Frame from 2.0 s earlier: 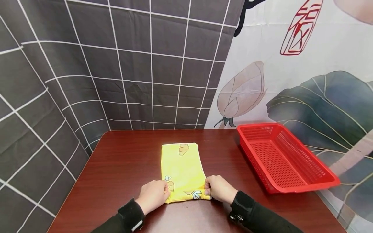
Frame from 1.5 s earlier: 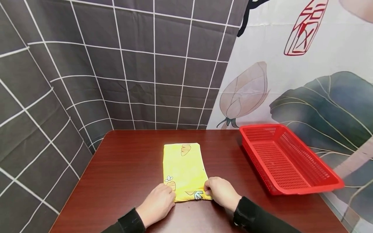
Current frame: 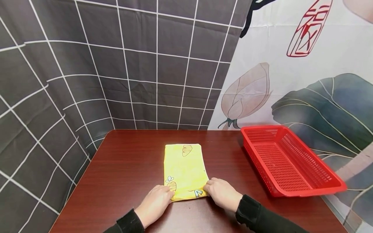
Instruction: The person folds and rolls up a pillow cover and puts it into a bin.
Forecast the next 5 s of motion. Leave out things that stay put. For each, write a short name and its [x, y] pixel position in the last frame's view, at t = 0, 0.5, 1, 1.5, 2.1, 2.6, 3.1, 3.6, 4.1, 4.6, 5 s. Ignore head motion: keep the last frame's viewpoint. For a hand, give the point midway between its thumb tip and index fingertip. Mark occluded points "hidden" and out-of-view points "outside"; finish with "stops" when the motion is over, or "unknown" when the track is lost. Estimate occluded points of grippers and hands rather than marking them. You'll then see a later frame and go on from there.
left hand: [173, 200] [173, 199] [173, 199] [173, 200] [171, 197] [172, 194] [170, 191] [173, 197] stops

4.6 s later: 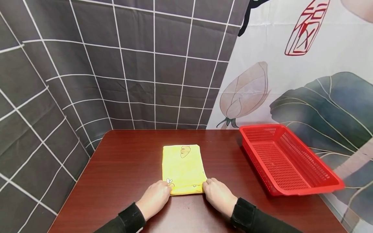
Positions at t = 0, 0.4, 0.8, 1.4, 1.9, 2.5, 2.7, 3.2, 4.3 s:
right hand: [209, 191] [208, 193] [207, 191] [206, 188] [205, 185] stops

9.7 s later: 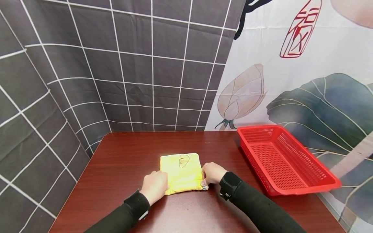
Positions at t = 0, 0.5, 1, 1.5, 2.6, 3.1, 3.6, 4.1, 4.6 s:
left hand: [167, 187] [167, 192] [167, 196] [167, 196] [167, 185] [168, 184] [171, 194] stops

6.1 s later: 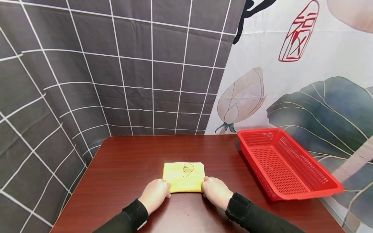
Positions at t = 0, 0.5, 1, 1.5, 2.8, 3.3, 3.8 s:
left hand: [170, 196] [169, 189] [169, 189] [169, 189] [167, 187] [167, 185] [169, 184]
right hand: [208, 194] [208, 192] [208, 188] [207, 193] [206, 187] [207, 183] [205, 181]

